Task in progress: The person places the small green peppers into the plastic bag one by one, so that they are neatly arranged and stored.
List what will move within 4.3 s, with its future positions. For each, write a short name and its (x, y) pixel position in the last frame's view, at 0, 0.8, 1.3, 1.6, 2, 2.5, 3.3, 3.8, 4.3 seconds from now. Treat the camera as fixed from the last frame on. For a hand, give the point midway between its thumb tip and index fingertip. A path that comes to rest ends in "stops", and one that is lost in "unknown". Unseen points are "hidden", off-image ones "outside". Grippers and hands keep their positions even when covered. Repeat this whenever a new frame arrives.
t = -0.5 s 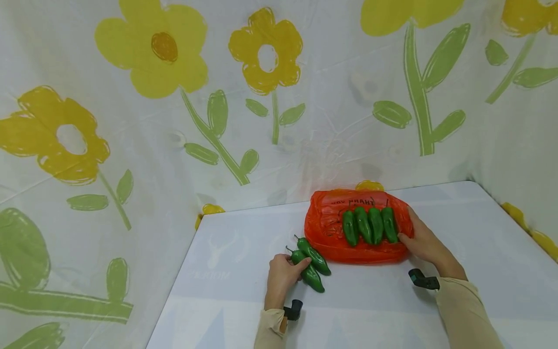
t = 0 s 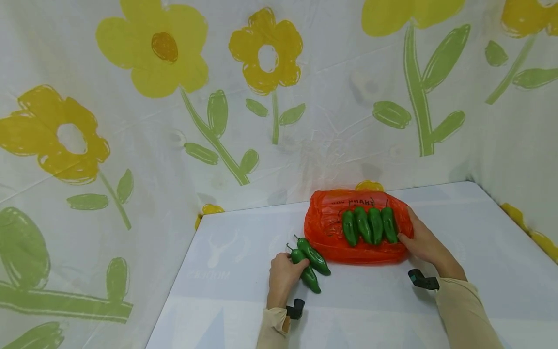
small green pepper: (307, 272) (295, 265) (294, 263) (293, 261) (293, 259) (294, 258) (297, 250) (303, 241) (308, 234)
left hand: (300, 265) (288, 255) (287, 254) (287, 252) (287, 251) (290, 251) (293, 242) (298, 233) (305, 225)

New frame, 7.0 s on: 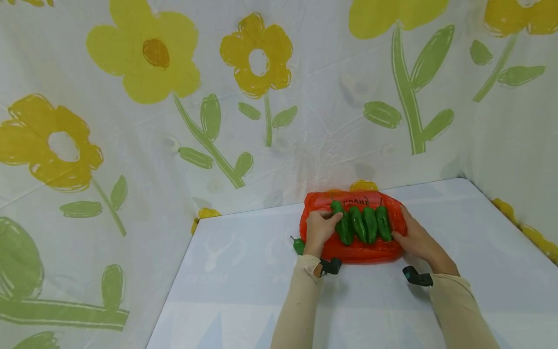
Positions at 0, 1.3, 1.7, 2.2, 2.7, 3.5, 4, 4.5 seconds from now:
left hand: (339, 215) (332, 224) stops

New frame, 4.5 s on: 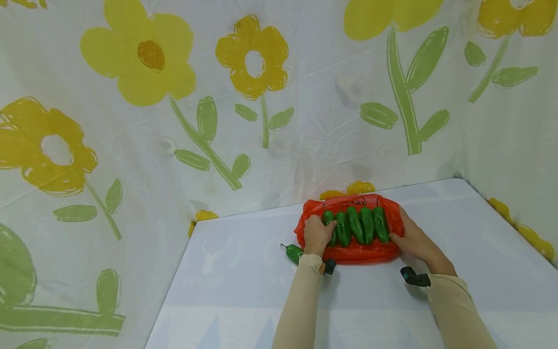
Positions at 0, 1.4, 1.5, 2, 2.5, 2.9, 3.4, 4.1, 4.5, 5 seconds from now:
small green pepper: (296, 254) (296, 254) (296, 254) (296, 254) (296, 254) (306, 253) (299, 255) (289, 255) (288, 254) (285, 249)
left hand: (331, 226) (285, 232) (284, 234) (285, 244) (287, 252) (293, 254) (295, 255) (289, 251) (292, 258) (288, 249)

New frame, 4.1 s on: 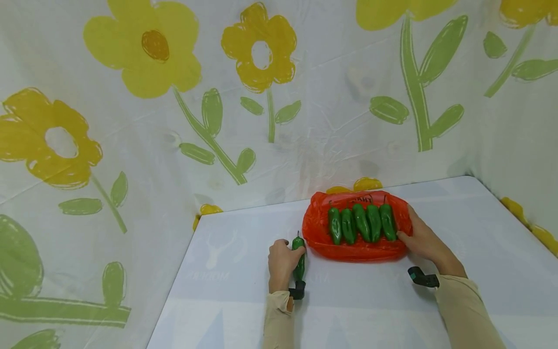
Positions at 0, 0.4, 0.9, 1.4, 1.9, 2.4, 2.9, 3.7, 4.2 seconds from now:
small green pepper: (299, 259) (298, 259) (293, 252) (293, 244) (309, 239) (322, 229) (336, 222) (333, 223) (331, 224)
left hand: (294, 247) (297, 254) (293, 246) (292, 235) (307, 228) (322, 219) (335, 213) (333, 215) (331, 220)

